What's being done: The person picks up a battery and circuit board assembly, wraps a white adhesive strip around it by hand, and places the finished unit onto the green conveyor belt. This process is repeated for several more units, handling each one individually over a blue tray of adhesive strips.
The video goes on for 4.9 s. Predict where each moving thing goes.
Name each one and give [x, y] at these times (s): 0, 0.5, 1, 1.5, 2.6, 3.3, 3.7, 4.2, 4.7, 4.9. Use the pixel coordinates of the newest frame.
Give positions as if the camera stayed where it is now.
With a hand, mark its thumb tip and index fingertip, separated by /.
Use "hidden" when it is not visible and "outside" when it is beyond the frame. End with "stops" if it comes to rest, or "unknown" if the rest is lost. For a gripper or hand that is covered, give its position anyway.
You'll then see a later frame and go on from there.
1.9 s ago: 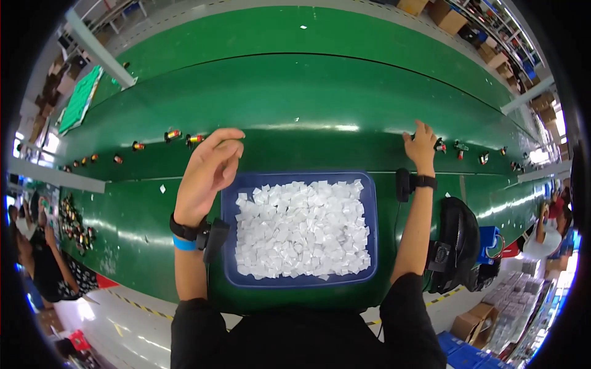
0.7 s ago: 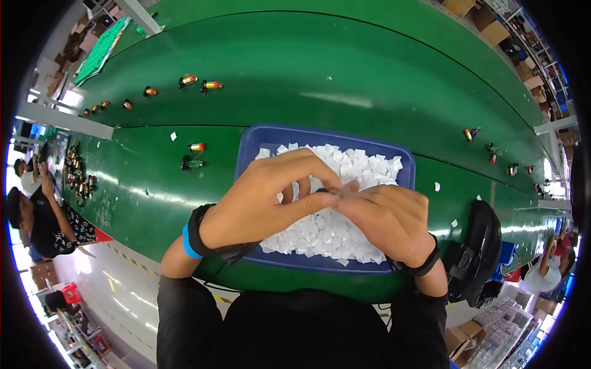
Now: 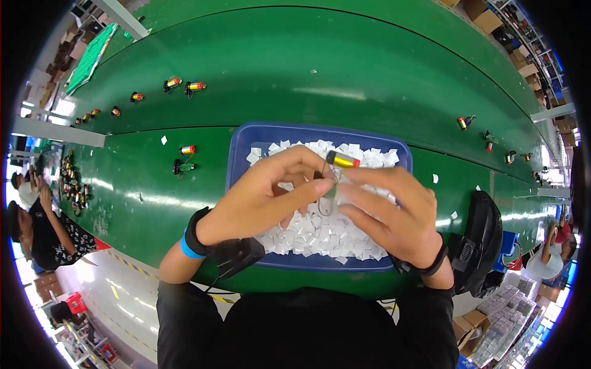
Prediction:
battery and circuit board assembly: [336, 170] [340, 170] [346, 182] [334, 203] [343, 183] [348, 196] [358, 197] [355, 185] [359, 196] [369, 196]
left hand: [325, 195]/[329, 178] [324, 198]/[325, 178] [330, 203]/[334, 183] [315, 194]/[321, 190] [339, 201]/[343, 159] [341, 207]/[351, 173] [340, 206]/[356, 180] [346, 189]/[355, 173] [349, 195]/[359, 194] [354, 187]/[365, 189]
right hand: [353, 206]/[352, 190] [357, 190]/[366, 181] [361, 191]/[367, 163] [349, 212]/[350, 201] [356, 215]/[373, 190] [355, 207]/[358, 194] [359, 207]/[358, 200] [366, 197]/[381, 179] [361, 214]/[373, 183] [370, 212]/[387, 171]

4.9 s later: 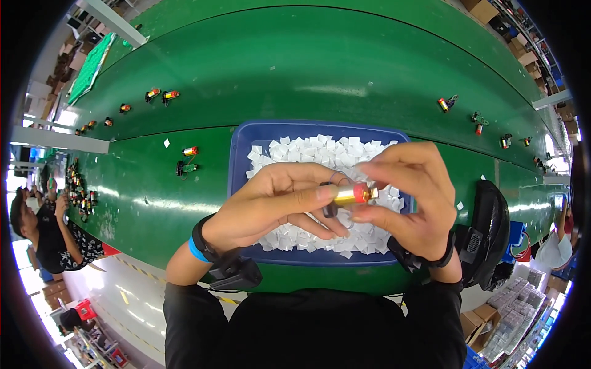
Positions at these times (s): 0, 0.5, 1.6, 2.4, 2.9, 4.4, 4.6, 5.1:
battery and circuit board assembly: [347, 195] [351, 184] [317, 76] [276, 74] stops
battery and circuit board assembly: [446, 103] [446, 103] [446, 103] [366, 175] [365, 170] [362, 187] [360, 187] [368, 178]
left hand: [331, 187]/[348, 187] [335, 189]/[343, 180] [298, 69]/[305, 65] [345, 207]/[355, 185] [357, 194]/[362, 184] [354, 187]/[365, 167] [349, 192]/[367, 173] [356, 190]/[369, 163]
right hand: [350, 212]/[363, 168] [345, 207]/[347, 191] [438, 102]/[449, 93] [386, 201]/[382, 188] [386, 202]/[388, 194] [379, 209]/[375, 199] [377, 204]/[374, 193] [383, 186]/[384, 181]

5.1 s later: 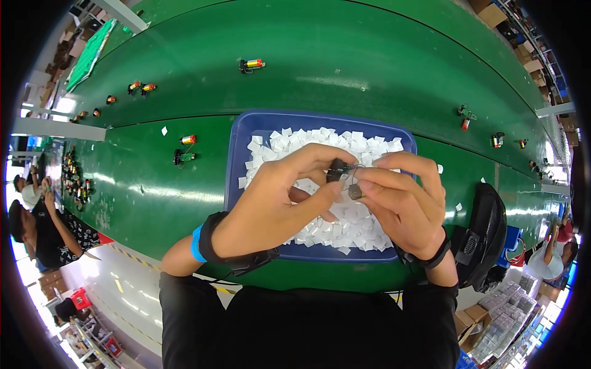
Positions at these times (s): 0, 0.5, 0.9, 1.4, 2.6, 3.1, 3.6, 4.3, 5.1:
battery and circuit board assembly: [346, 179] [349, 194] [351, 196] [352, 192] [351, 180] [350, 180] [349, 192] [296, 124] [240, 61]
battery and circuit board assembly: [466, 118] [466, 118] [466, 118] [466, 118] [466, 118] [466, 118] [466, 118] [441, 106] [371, 188]
left hand: [335, 189]/[350, 161] [335, 206]/[346, 177] [337, 216]/[342, 188] [341, 213]/[345, 183] [342, 202]/[352, 168] [352, 189]/[359, 156] [354, 201]/[370, 170] [297, 69]/[282, 67] [356, 188]/[359, 168]
right hand: [364, 186]/[364, 182] [360, 202]/[368, 197] [359, 207]/[368, 207] [360, 204]/[366, 197] [368, 194]/[362, 177] [366, 204]/[382, 182] [370, 204]/[383, 193] [448, 98]/[456, 97] [385, 180]/[384, 171]

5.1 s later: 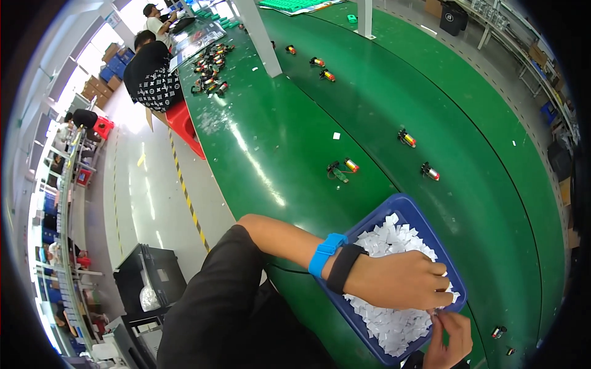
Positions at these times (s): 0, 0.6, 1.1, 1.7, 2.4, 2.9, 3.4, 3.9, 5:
battery and circuit board assembly: [436, 312] [445, 300] [441, 295] [444, 311] [428, 303] [424, 297] [424, 301] [429, 303] [434, 297]
left hand: [420, 306]/[434, 297] [449, 293]/[440, 278] [426, 309]/[435, 290] [429, 314]/[436, 302] [418, 300]/[436, 291] [434, 298]/[442, 290] [419, 304]/[440, 300] [423, 316]/[443, 302] [438, 314]/[451, 301]
right hand: [440, 314]/[445, 309] [444, 311]/[449, 309] [444, 303]/[447, 300] [440, 314]/[454, 303] [429, 316]/[445, 311] [421, 333]/[441, 328] [425, 321]/[439, 322] [436, 318]/[447, 319] [438, 316]/[456, 307]

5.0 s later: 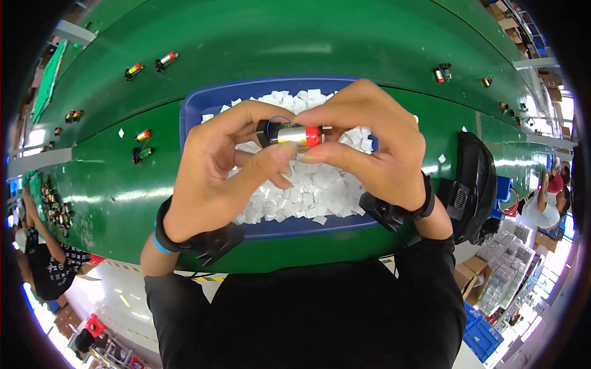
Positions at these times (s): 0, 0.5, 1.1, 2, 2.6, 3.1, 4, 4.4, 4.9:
battery and circuit board assembly: [291, 135] [256, 101] [186, 56] hidden hidden [142, 94] stops
left hand: [295, 152]/[297, 120] [259, 108]/[262, 101] [190, 54]/[187, 45] [167, 25]/[186, 30] [163, 36]/[165, 37] [156, 38]/[160, 40] [154, 39]/[160, 40] [161, 35]/[168, 37] [165, 37]/[171, 41]
right hand: [309, 149]/[311, 118] [346, 106]/[347, 76] [400, 54]/[390, 42] [389, 108]/[382, 86] [372, 110]/[364, 91] [401, 53]/[388, 41] [427, 53]/[426, 51] [433, 54]/[433, 51] [434, 56]/[433, 54]

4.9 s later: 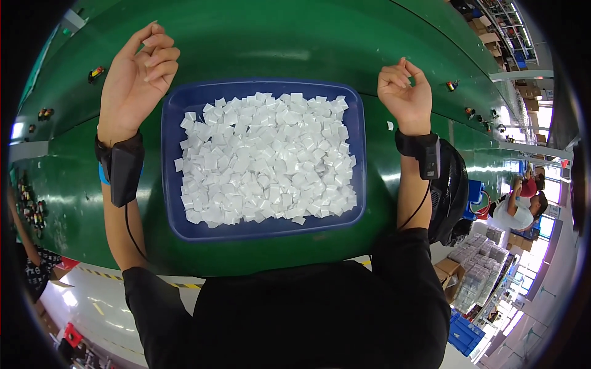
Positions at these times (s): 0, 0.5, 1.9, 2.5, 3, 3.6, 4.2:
battery and circuit board assembly: hidden hidden [388, 71] [271, 111] [271, 131] [266, 119] [279, 131]
left hand: [150, 27]/[155, 31] [103, 38]/[116, 21] [181, 24]/[166, 43] [265, 114]/[257, 97] [245, 120]/[249, 121] [263, 146]/[263, 107] [266, 151]/[280, 116]
right hand: [407, 61]/[406, 59] [408, 60]/[411, 64] [393, 76]/[401, 74] [314, 127]/[304, 124] [320, 141]/[311, 139] [314, 122]/[321, 108] [301, 143]/[299, 115]

